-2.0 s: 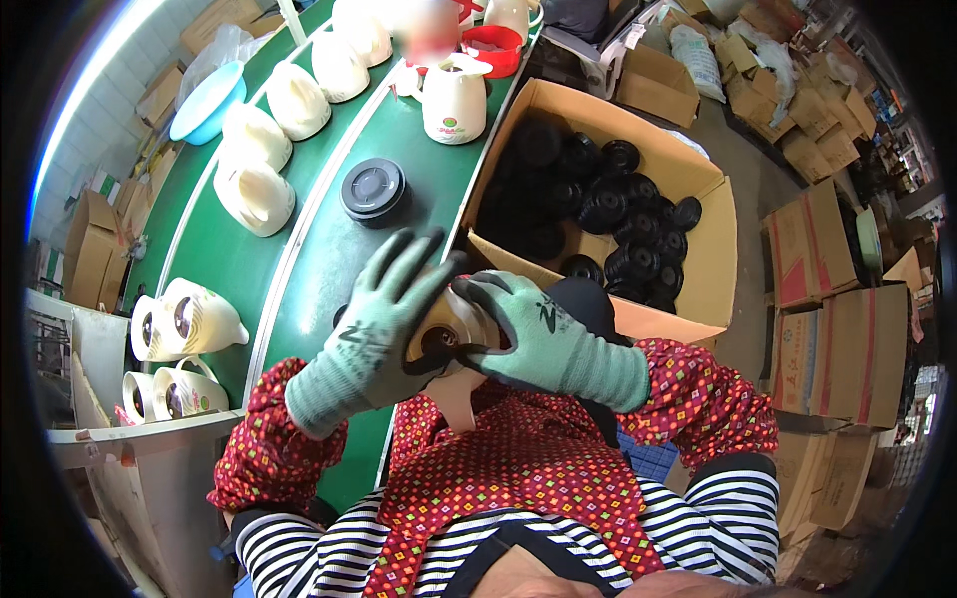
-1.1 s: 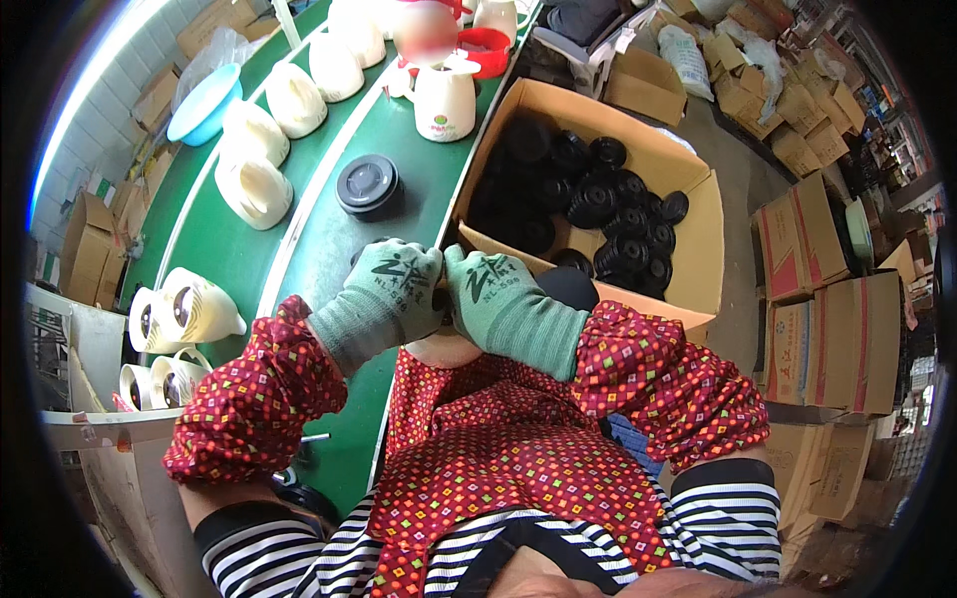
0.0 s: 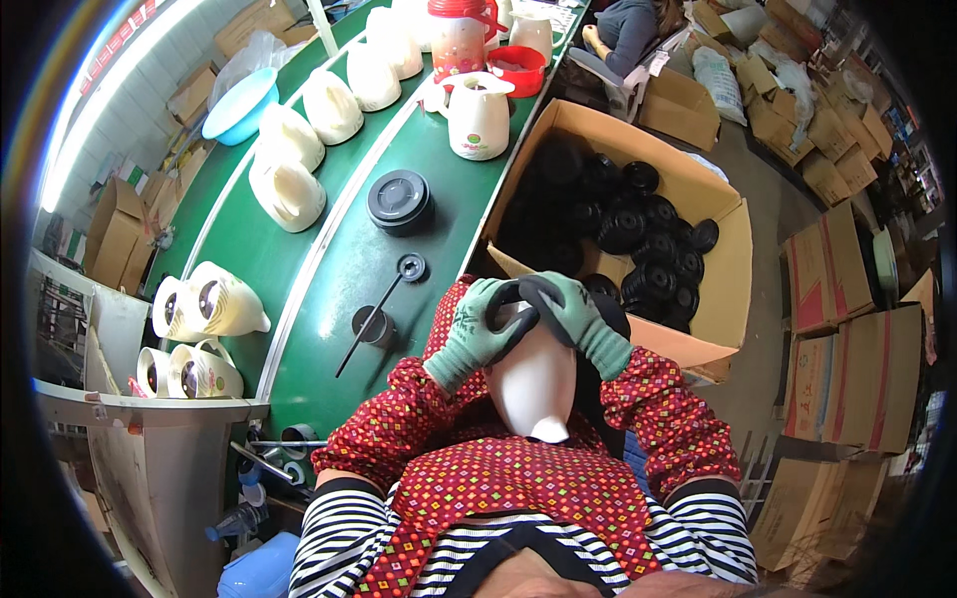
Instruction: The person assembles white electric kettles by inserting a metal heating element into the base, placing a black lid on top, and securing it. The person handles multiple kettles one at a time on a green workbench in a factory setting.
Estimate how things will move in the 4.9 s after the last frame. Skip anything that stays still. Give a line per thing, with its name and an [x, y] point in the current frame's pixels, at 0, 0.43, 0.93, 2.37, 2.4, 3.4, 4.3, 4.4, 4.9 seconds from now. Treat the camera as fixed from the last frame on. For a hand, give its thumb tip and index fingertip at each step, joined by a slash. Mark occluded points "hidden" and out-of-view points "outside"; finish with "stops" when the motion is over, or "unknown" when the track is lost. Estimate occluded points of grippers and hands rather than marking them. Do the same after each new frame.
white kettle: [531, 374] [475, 331] [454, 365] [462, 343] [462, 338] [521, 363] [526, 320] stops
black socket wrench with rod handle: [372, 326] [372, 326] [372, 326] [372, 326] [372, 326] [368, 331] [538, 229] [535, 236] [530, 251]
left hand: [524, 307]/[519, 278] [465, 286]/[480, 282] [449, 376]/[443, 281] [399, 316]/[420, 323] [398, 312]/[420, 319] [372, 358]/[338, 305] [576, 297]/[604, 268] [600, 310]/[620, 284] [596, 313]/[587, 254]
right hand: [528, 286]/[524, 267] [523, 241]/[516, 265] [466, 370]/[475, 317] [469, 298]/[460, 277] [471, 296]/[461, 274] [532, 312]/[540, 304] [514, 259]/[504, 263] [513, 258]/[498, 270] [514, 272]/[496, 264]

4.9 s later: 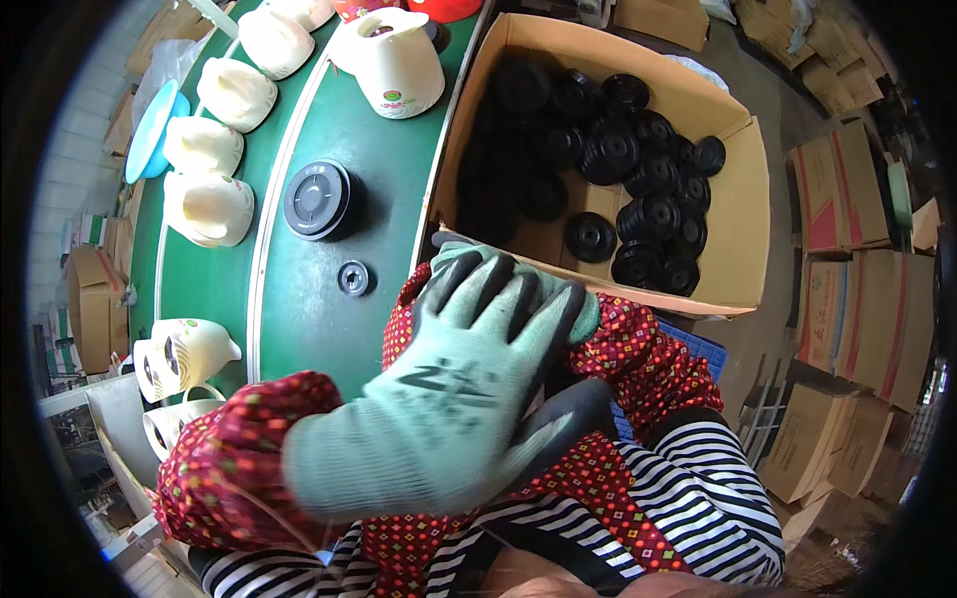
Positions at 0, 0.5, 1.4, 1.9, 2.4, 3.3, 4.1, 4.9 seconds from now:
white kettle: [465, 392] [462, 417] [481, 412] [468, 390] [480, 396] [446, 289] [283, 299] [274, 283]
black socket wrench with rod handle: [455, 324] [454, 339] [465, 336] [451, 341] [460, 317] [329, 367] stops
left hand: [550, 416]/[542, 306] [426, 305]/[443, 269] [422, 369]/[440, 325] [581, 437]/[599, 375] [379, 324]/[392, 301] [368, 403]/[316, 369] [293, 385]/[283, 369] [242, 311]/[234, 304]
right hand: [454, 307]/[431, 296] [479, 385]/[473, 300] [396, 299]/[381, 289] [428, 329]/[401, 316] [462, 276]/[488, 280] [482, 229]/[473, 212] [290, 227]/[286, 232] [260, 259]/[254, 234]

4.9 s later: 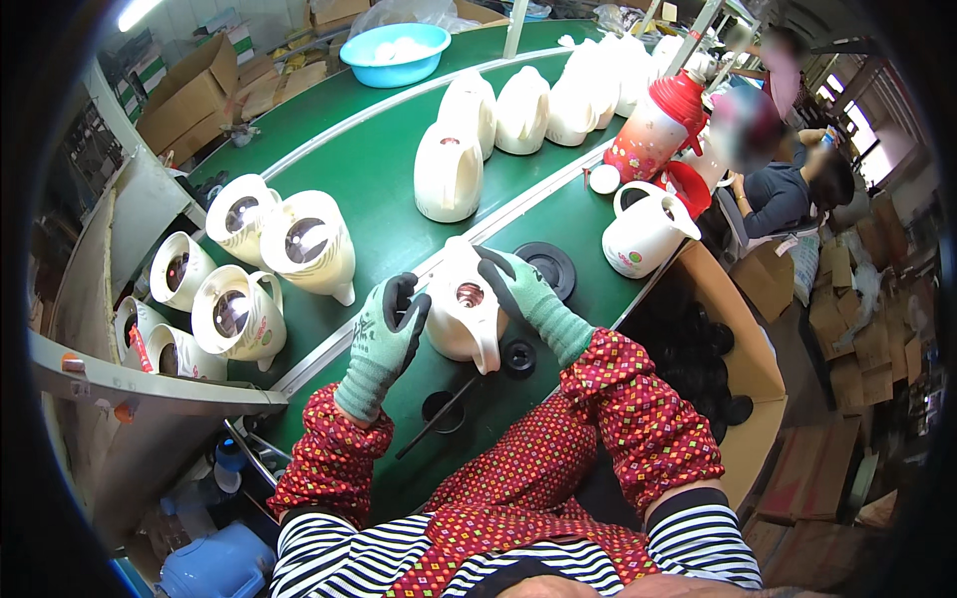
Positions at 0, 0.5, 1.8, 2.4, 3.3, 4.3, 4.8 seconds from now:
white kettle: [465, 306] [483, 255] [589, 208] stops
white kettle: [311, 247] [319, 242] [546, 375] [427, 403] [532, 464] [558, 464] [551, 486]
round black base lid: [544, 271] [544, 271] [544, 271] [533, 268] [611, 455] [631, 461] [619, 484]
left hand: [426, 303]/[412, 284] [325, 285]/[299, 239] [423, 382]/[403, 313] [415, 393]/[422, 366] [510, 429]/[525, 403] [484, 416]/[488, 392] [491, 447]/[496, 400]
right hand: [475, 278]/[475, 249] [535, 203]/[538, 197] [608, 369]/[573, 355] [502, 299]/[528, 245] [592, 509]/[619, 410] [649, 473]/[634, 406] [609, 519]/[624, 435]

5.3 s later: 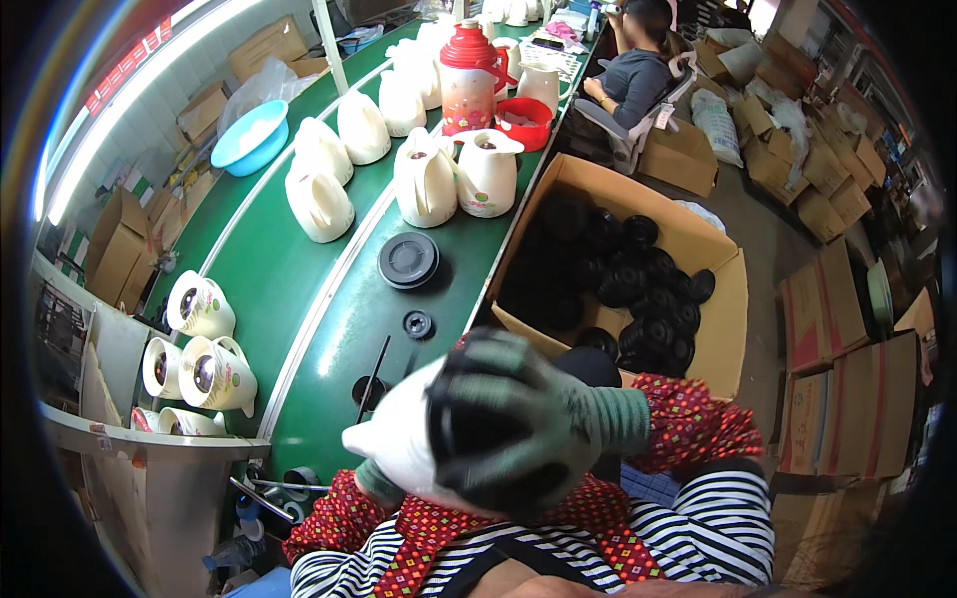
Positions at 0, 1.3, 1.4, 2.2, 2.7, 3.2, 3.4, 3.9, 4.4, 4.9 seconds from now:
white kettle: [419, 437] [449, 468] [459, 461] [459, 353] [417, 327] [263, 213] [272, 210] stops
white kettle: [200, 306] [200, 306] [200, 306] [200, 306] [200, 306] [200, 306] [200, 306] [210, 288] [340, 274] [404, 355]
round black base lid: [478, 426] [546, 464] [562, 453] hidden hidden hidden hidden hidden hidden hidden
left hand: [394, 402]/[449, 360] [404, 448]/[436, 432] [395, 438]/[424, 420] [452, 413]/[411, 331] [413, 372]/[367, 308] [278, 211]/[244, 216] [279, 221]/[241, 215] [216, 297]/[211, 283] [344, 352]/[352, 333] [391, 383]/[391, 345]
right hand: [513, 508]/[454, 459] [529, 526]/[527, 478] [546, 480]/[546, 414] [499, 408]/[489, 332] [464, 364]/[430, 316] [440, 375]/[430, 332] [453, 373]/[441, 338] [435, 376]/[421, 344] [369, 273]/[375, 261] [440, 319]/[425, 315]

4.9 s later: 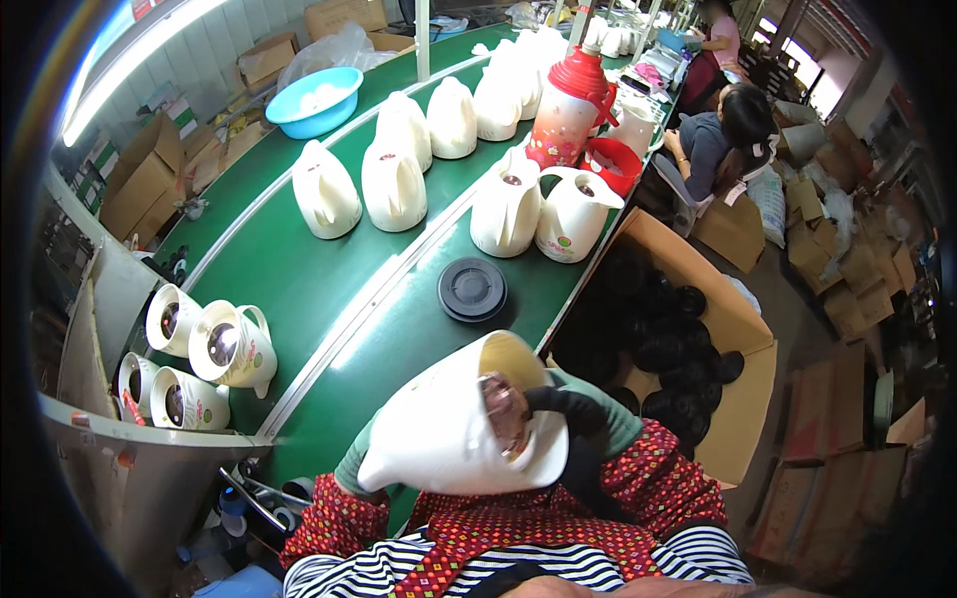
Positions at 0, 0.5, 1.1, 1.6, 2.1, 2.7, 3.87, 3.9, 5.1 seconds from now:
white kettle: [467, 423] [355, 428] [437, 441] [507, 458] [523, 462] [524, 463] [539, 500] [542, 504] [542, 488]
round black base lid: [471, 289] [463, 287] [509, 412] [590, 433] [600, 441] [590, 440] hidden hidden hidden
left hand: [435, 439]/[437, 391] [373, 426]/[373, 397] [439, 448]/[445, 412] [435, 430]/[433, 406] [429, 426]/[427, 394] [431, 409]/[438, 383] [492, 440]/[496, 400] [501, 451]/[508, 400] [521, 494]/[493, 408]
right hand: [523, 400]/[495, 379] [444, 321]/[452, 269] [503, 476]/[509, 365] [578, 422]/[558, 382] [582, 429]/[559, 379] [584, 431]/[564, 384] [554, 505]/[570, 443] [546, 517]/[551, 459] [577, 458]/[579, 417]

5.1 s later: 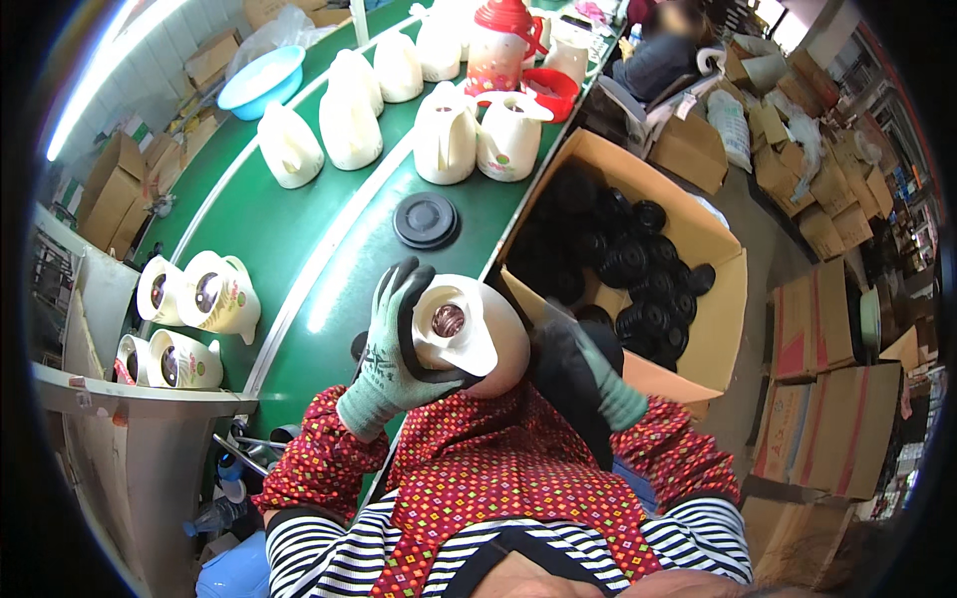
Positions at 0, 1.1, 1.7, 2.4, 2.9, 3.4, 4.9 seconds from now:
white kettle: [467, 335] [414, 388] [404, 295] [269, 186] stops
white kettle: [218, 295] [218, 295] [218, 295] [218, 295] [220, 291] [358, 254] [388, 324]
round black base lid: hidden [472, 375] [504, 282] hidden hidden hidden hidden
round black base lid: [426, 220] [426, 220] [426, 220] [426, 220] [426, 220] [426, 220] [462, 307]
left hand: [471, 374]/[424, 278] [361, 348]/[410, 322] [359, 320]/[327, 263] [280, 178]/[232, 176] [245, 318]/[226, 303] [348, 338]/[339, 287] [383, 330]/[402, 303]
right hand: [529, 341]/[529, 306] [473, 446]/[428, 385] [504, 280]/[489, 238] [457, 297]/[450, 278] [390, 299]/[383, 273] [391, 247]/[388, 243] [458, 364]/[447, 263]

